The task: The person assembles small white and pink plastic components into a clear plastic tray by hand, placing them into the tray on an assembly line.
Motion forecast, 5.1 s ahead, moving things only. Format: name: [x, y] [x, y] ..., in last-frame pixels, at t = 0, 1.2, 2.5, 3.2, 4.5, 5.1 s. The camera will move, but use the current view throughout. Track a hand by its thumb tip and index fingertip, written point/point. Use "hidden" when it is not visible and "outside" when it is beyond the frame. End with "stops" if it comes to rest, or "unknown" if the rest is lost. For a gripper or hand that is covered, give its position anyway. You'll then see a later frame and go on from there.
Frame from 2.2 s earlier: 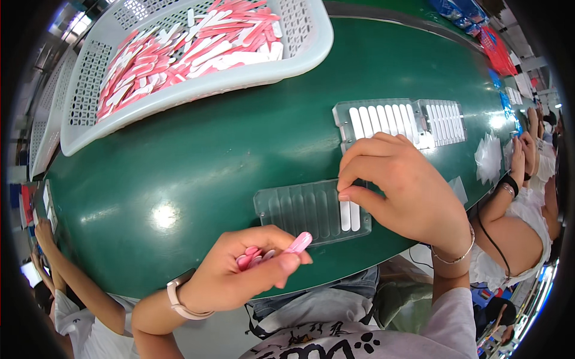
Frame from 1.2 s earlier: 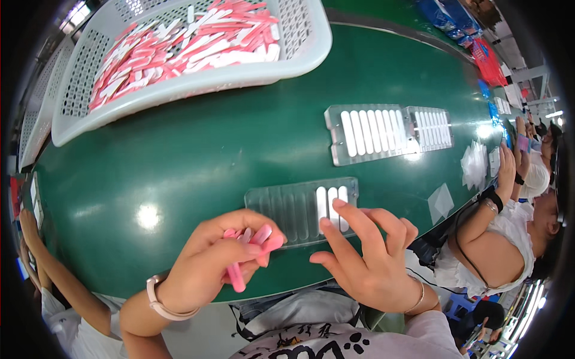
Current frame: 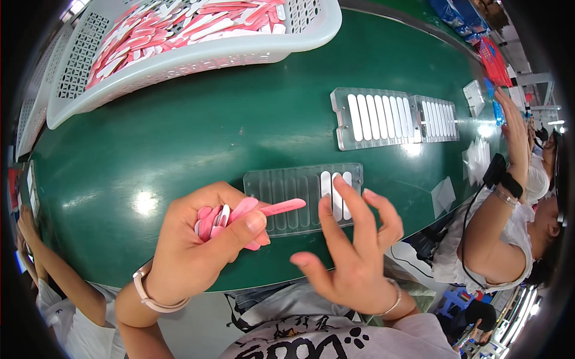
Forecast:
bunch of pink and white strips: [229, 220] [228, 222] [224, 236] [235, 218] [225, 213] [232, 217]
pink and white strip: hidden hidden [313, 170] [313, 192] [313, 192] hidden
pink and white strip: hidden hidden hidden [286, 195] [307, 194] [307, 194]
left hand: [253, 216]/[256, 220] [227, 171]/[271, 192] [236, 205]/[258, 206] [247, 199]/[266, 174] [242, 198]/[259, 198] [255, 212]/[284, 198]
right hand: [299, 252]/[331, 208] [358, 189]/[360, 182] [336, 194]/[336, 185] [304, 232]/[297, 214] [286, 238]/[274, 237] [311, 192]/[312, 178]

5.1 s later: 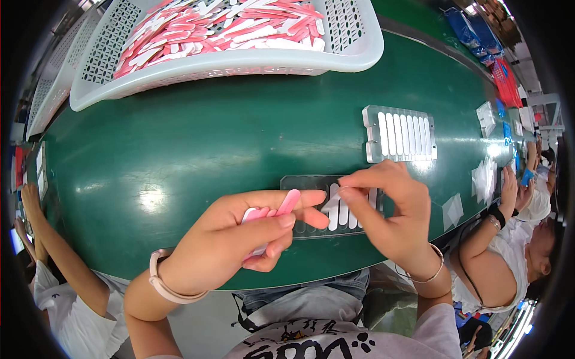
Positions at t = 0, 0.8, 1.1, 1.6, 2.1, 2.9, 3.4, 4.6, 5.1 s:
bunch of pink and white strips: [268, 218] [252, 222] [258, 215] [231, 173] [255, 195] [277, 204] hidden [246, 195] [314, 262]
clear slotted plastic tray: [332, 206] [332, 206] [332, 206] [332, 206] [332, 206] [332, 206] [324, 213] [393, 136] [393, 136]
clear slotted plastic tray: [486, 118] [486, 118] [486, 118] [486, 118] [486, 118] [486, 118] [486, 118] [414, 216] [362, 197]
pink and white strip: hidden hidden hidden [313, 206] [300, 207] [296, 208] hidden hidden hidden
pink and white strip: hidden hidden hidden hidden hidden hidden hidden [273, 187] [313, 266]
left hand: [294, 214]/[317, 203] [258, 227]/[291, 187] [285, 199]/[300, 175] [252, 156]/[264, 187] [283, 191]/[249, 213] [303, 218]/[261, 222] [278, 207]/[249, 212] [276, 190]/[278, 192] [294, 254]/[318, 256]
right hand: [343, 199]/[346, 186] [332, 207]/[331, 201] [332, 199]/[333, 182] [333, 192]/[340, 184] [317, 190]/[317, 161] [344, 258]/[351, 210] [343, 241]/[347, 197] [416, 234]/[412, 175] [341, 282]/[349, 282]

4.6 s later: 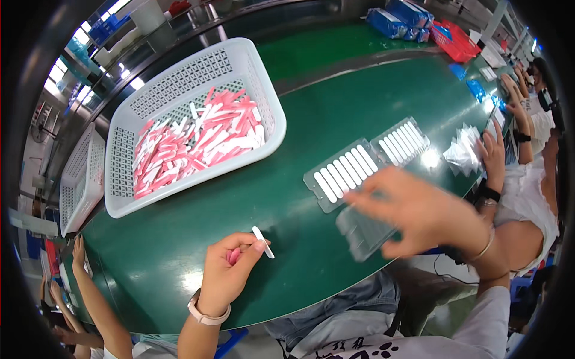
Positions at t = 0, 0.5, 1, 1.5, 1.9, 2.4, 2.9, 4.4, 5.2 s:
bunch of pink and white strips: [243, 251] [300, 285] [270, 274] [240, 261] [265, 267] [267, 281] [268, 269] [266, 270] [270, 275]
clear slotted plastic tray: [373, 228] [325, 229] stops
pink and white strip: [263, 242] [304, 289] [337, 251] [364, 214] [360, 216] [357, 216] [354, 215] [354, 215] [358, 219]
pink and white strip: hidden hidden hidden hidden hidden [312, 247] [347, 222] stops
left hand: [260, 244]/[264, 245] [287, 283]/[297, 280] [286, 279]/[292, 268] [244, 249]/[250, 237] [281, 264]/[288, 244] [287, 282]/[296, 247] [275, 267]/[284, 249] [282, 269]/[291, 263] [288, 277]/[298, 264]
right hand: [390, 241]/[354, 198] [323, 295]/[316, 291] [362, 258]/[352, 248] [365, 219]/[364, 206] [362, 214]/[361, 190] [334, 239]/[337, 237] [364, 211]/[368, 209] [358, 253]/[355, 218] [352, 266]/[359, 222]

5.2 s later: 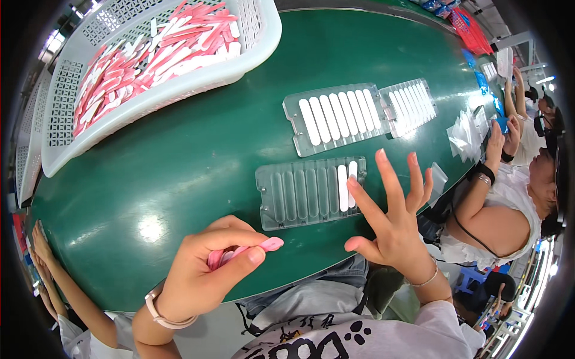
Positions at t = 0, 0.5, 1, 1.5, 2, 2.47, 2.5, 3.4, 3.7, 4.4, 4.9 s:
bunch of pink and white strips: [235, 254] [235, 260] [242, 256] [238, 265] [246, 259] [242, 243] [242, 244] [253, 250] [249, 248] [214, 257] [208, 249]
pink and white strip: hidden [287, 257] [336, 189] [334, 188] [334, 188] [334, 188] [334, 188] [334, 188] [334, 188] [334, 188] hidden
pink and white strip: hidden hidden hidden [292, 257] [318, 190] [324, 194] [325, 197] [324, 189] stops
pink and white strip: hidden hidden hidden hidden hidden hidden hidden hidden [267, 256] [345, 208] [315, 193]
left hand: [259, 256]/[274, 239] [276, 271]/[279, 248] [258, 251]/[281, 219] [277, 263]/[283, 265] [261, 253]/[280, 230] [255, 246]/[271, 230] [254, 246]/[271, 230] [259, 249]/[267, 209] [256, 254]/[272, 211] [216, 219]/[252, 252] [202, 220]/[216, 218]
right hand: [340, 243]/[352, 186] [308, 261]/[297, 231] [344, 219]/[342, 205] [308, 265]/[297, 244] [343, 220]/[334, 209] [342, 227]/[344, 228] [341, 229]/[343, 230] [330, 230]/[321, 205] [281, 261]/[278, 244] [351, 226]/[361, 225] [323, 188]/[330, 170]

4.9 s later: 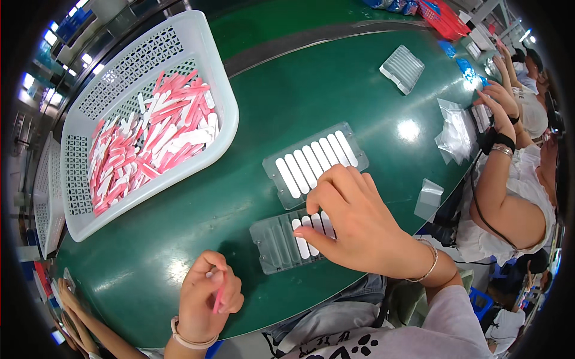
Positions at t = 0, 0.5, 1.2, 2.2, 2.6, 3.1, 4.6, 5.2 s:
bunch of pink and white strips: [219, 293] [240, 280] [298, 263] [277, 247] [280, 252] [267, 237] [326, 281] [330, 282]
clear slotted plastic tray: [299, 239] [337, 231] stops
pink and white strip: [300, 238] [336, 232] [336, 232] [336, 232] hidden hidden hidden hidden
pink and white strip: hidden hidden [317, 251] [331, 235] [326, 236] [326, 236] hidden hidden
pink and white strip: hidden hidden hidden [295, 237] [306, 245] [321, 235] [315, 232] [315, 232]
left hand: [211, 271]/[222, 268] [233, 260]/[248, 254] [309, 266]/[317, 248] [283, 249]/[285, 240] [291, 257]/[295, 256] [273, 242]/[286, 239] [312, 288]/[292, 287] [319, 289]/[302, 287]
right hand: [309, 231]/[311, 215] [357, 253]/[349, 204] [329, 252]/[326, 244] [333, 232]/[337, 216] [331, 251]/[315, 218] [327, 235]/[331, 219] [348, 275]/[328, 228] [341, 277]/[320, 233]

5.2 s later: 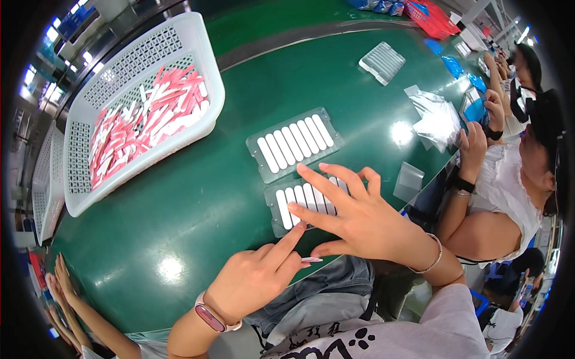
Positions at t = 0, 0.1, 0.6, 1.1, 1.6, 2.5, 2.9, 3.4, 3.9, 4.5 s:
bunch of pink and white strips: [310, 260] [311, 259] [297, 281] [247, 287] [227, 239] [259, 232] [281, 243] [264, 234] [269, 235] [287, 242]
clear slotted plastic tray: [312, 204] [312, 204] [302, 210] [218, 178] [284, 143] stops
clear slotted plastic tray: [382, 63] [382, 63] [382, 63] [382, 63] [379, 61] [280, 217] stops
pink and white strip: hidden hidden hidden hidden hidden hidden [289, 235] [284, 220] [319, 202] [312, 208]
left hand: [299, 267]/[282, 264] [301, 267]/[283, 263] [291, 273]/[277, 274] [257, 276]/[240, 274] [235, 240]/[237, 241] [273, 238]/[263, 244] [292, 259]/[287, 249] [276, 238]/[274, 236] [278, 248]/[272, 251] [292, 253]/[289, 246]
right hand: [321, 256]/[298, 209] [327, 259]/[309, 207] [347, 227]/[340, 199] [265, 180]/[250, 147] [394, 79]/[374, 59] [293, 230]/[275, 198] [291, 232]/[292, 232] [292, 221]/[278, 204] [334, 221]/[331, 217] [302, 238]/[299, 222]

